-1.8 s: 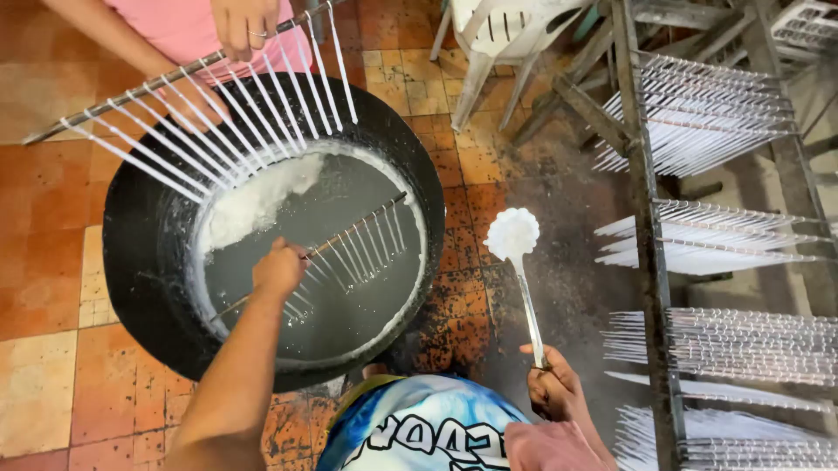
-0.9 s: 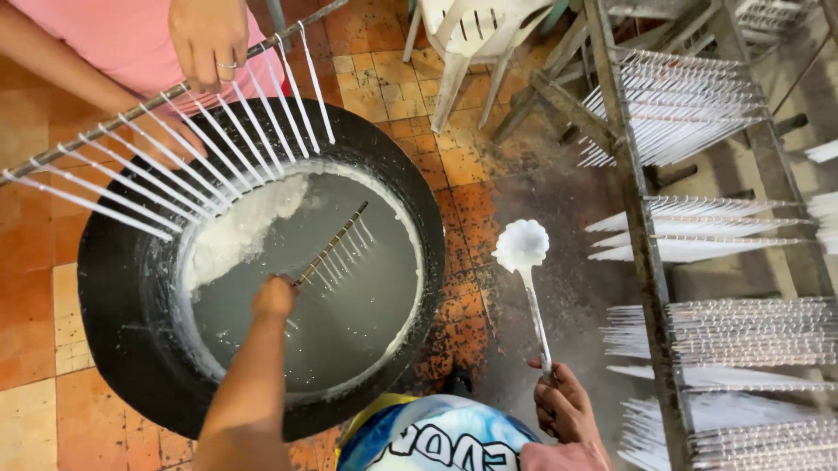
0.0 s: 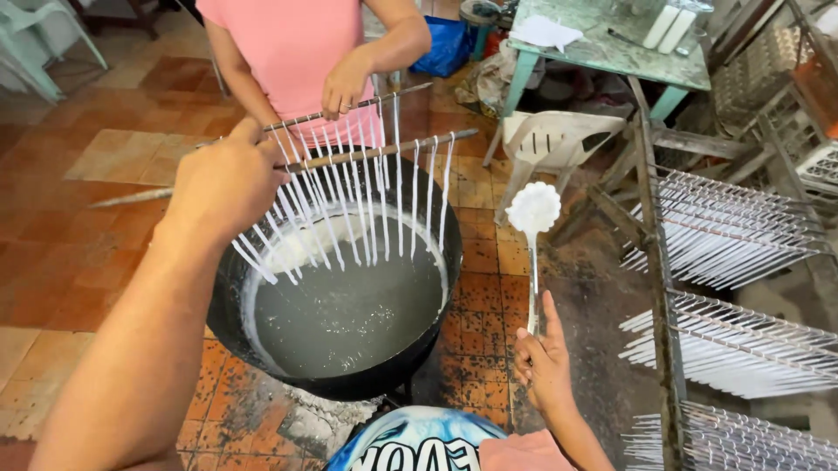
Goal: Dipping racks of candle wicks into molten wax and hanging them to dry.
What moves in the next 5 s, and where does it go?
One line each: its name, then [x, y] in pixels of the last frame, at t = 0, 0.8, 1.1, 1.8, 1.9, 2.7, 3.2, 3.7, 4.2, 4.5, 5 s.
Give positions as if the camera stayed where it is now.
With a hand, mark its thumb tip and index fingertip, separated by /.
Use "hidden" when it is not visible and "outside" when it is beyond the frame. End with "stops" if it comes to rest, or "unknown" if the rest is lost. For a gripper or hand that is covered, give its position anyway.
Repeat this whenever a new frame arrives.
wooden rod with hanging candle wicks: [308, 170] [305, 175] [303, 172] [312, 184] [312, 185] [315, 192] [310, 191] [303, 189] [320, 184] stops
wax-coated metal ladle: [533, 255] [517, 94] [513, 84] [518, 90] [519, 91] [522, 90] [523, 89] [523, 92] [530, 93] stops
left hand: [289, 177]/[279, 151] [263, 186]/[267, 177] [264, 183]/[265, 173] [325, 181]/[322, 177] [323, 183]/[320, 177] [318, 174]/[319, 156] [181, 206]/[182, 199] [169, 211]/[177, 213] [220, 264]/[195, 237] [257, 276]/[251, 264] [275, 330]/[269, 318]
right hand: [521, 334]/[548, 294] [500, 139]/[485, 132] [492, 140]/[474, 142] [496, 141]/[478, 147] [495, 142]/[478, 147] [502, 144]/[482, 148] [505, 142]/[489, 149] [511, 138]/[494, 147] [518, 138]/[500, 143] [523, 138]/[504, 142] [527, 138]/[507, 143]

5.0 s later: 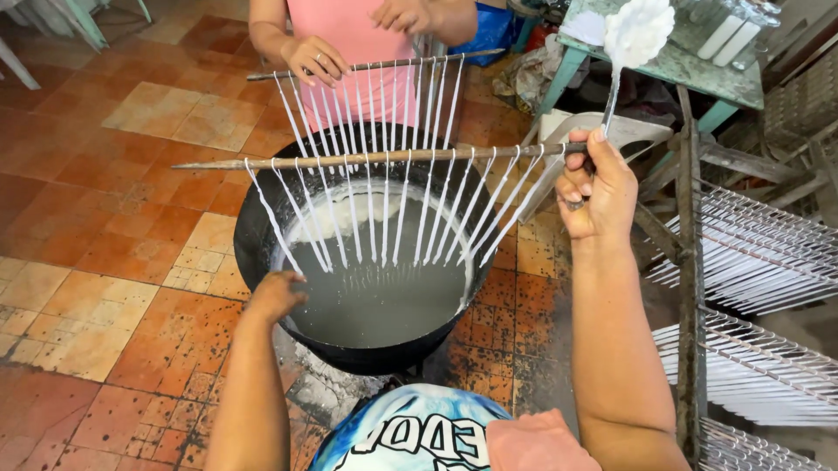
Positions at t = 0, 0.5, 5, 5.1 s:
wooden rod with hanging candle wicks: [382, 160] [388, 174] hidden [238, 146]
wax-coated metal ladle: [614, 89] [596, 107] [407, 309] [420, 322]
left hand: [304, 297]/[298, 284] [358, 198]/[352, 173] unknown
right hand: [597, 131]/[574, 135] [582, 147]/[563, 155] [463, 361]/[445, 342] [473, 378]/[459, 357]

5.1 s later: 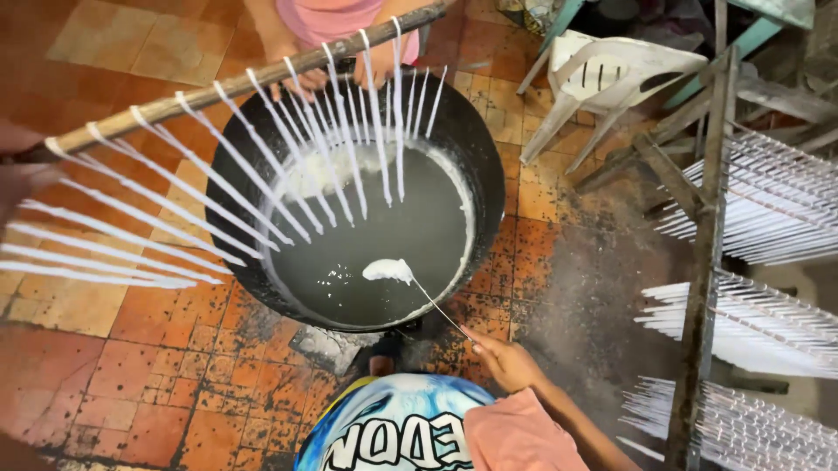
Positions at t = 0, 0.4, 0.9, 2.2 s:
wooden rod with hanging candle wicks: [196, 102] [284, 73] [291, 14] [362, 226]
wax-coated metal ladle: [422, 290] [432, 287] [471, 286] [559, 359]
left hand: [69, 169]/[68, 170] [193, 99]/[180, 91] [232, 30]/[218, 15] [346, 230]/[348, 228]
right hand: [477, 348]/[462, 325] [481, 348]/[473, 346] [482, 348]/[492, 362] [518, 443]/[505, 449]

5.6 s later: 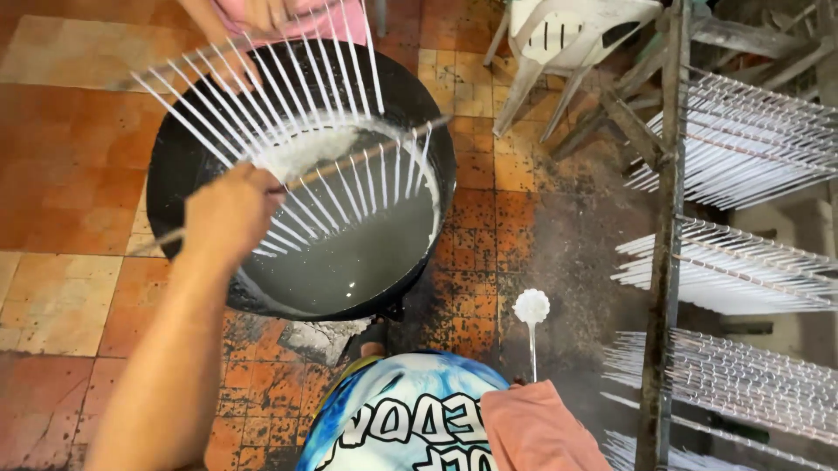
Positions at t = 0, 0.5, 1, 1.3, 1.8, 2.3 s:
wooden rod with hanging candle wicks: [304, 183] [326, 221] [336, 221] [333, 223] [325, 205] [292, 130]
wax-coated metal ladle: hidden [500, 320] [500, 331] [517, 363] [565, 303] [560, 215]
left hand: [277, 199]/[274, 192] [314, 227]/[313, 227] [322, 225]/[322, 227] [321, 228]/[321, 229] [309, 211]/[314, 212] [262, 147]/[260, 141]

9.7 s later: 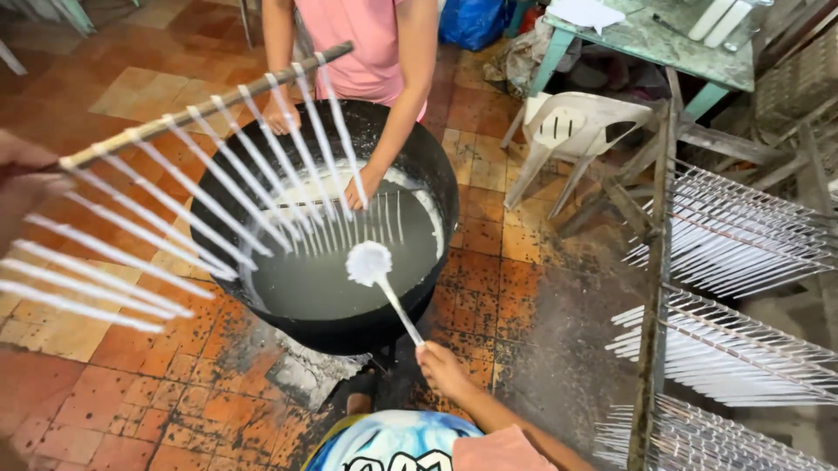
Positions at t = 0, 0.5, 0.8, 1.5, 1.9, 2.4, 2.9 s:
wooden rod with hanging candle wicks: [138, 137] [283, 169] [323, 233] [342, 254] [325, 237] [301, 165] [304, 166]
wax-coated metal ladle: [389, 293] [451, 296] [443, 307] [438, 290] [454, 288] [457, 293] [449, 314]
left hand: [78, 171]/[77, 187] [253, 176]/[257, 174] [309, 238]/[309, 236] [327, 259]/[328, 258] [313, 239]/[318, 237] [285, 171]/[281, 167] [285, 173]/[280, 166]
right hand: [419, 347]/[421, 362] [482, 373]/[476, 382] [472, 383]/[465, 392] [449, 356]/[443, 375] [464, 358]/[459, 376] [485, 370]/[476, 382] [489, 380]/[475, 382]

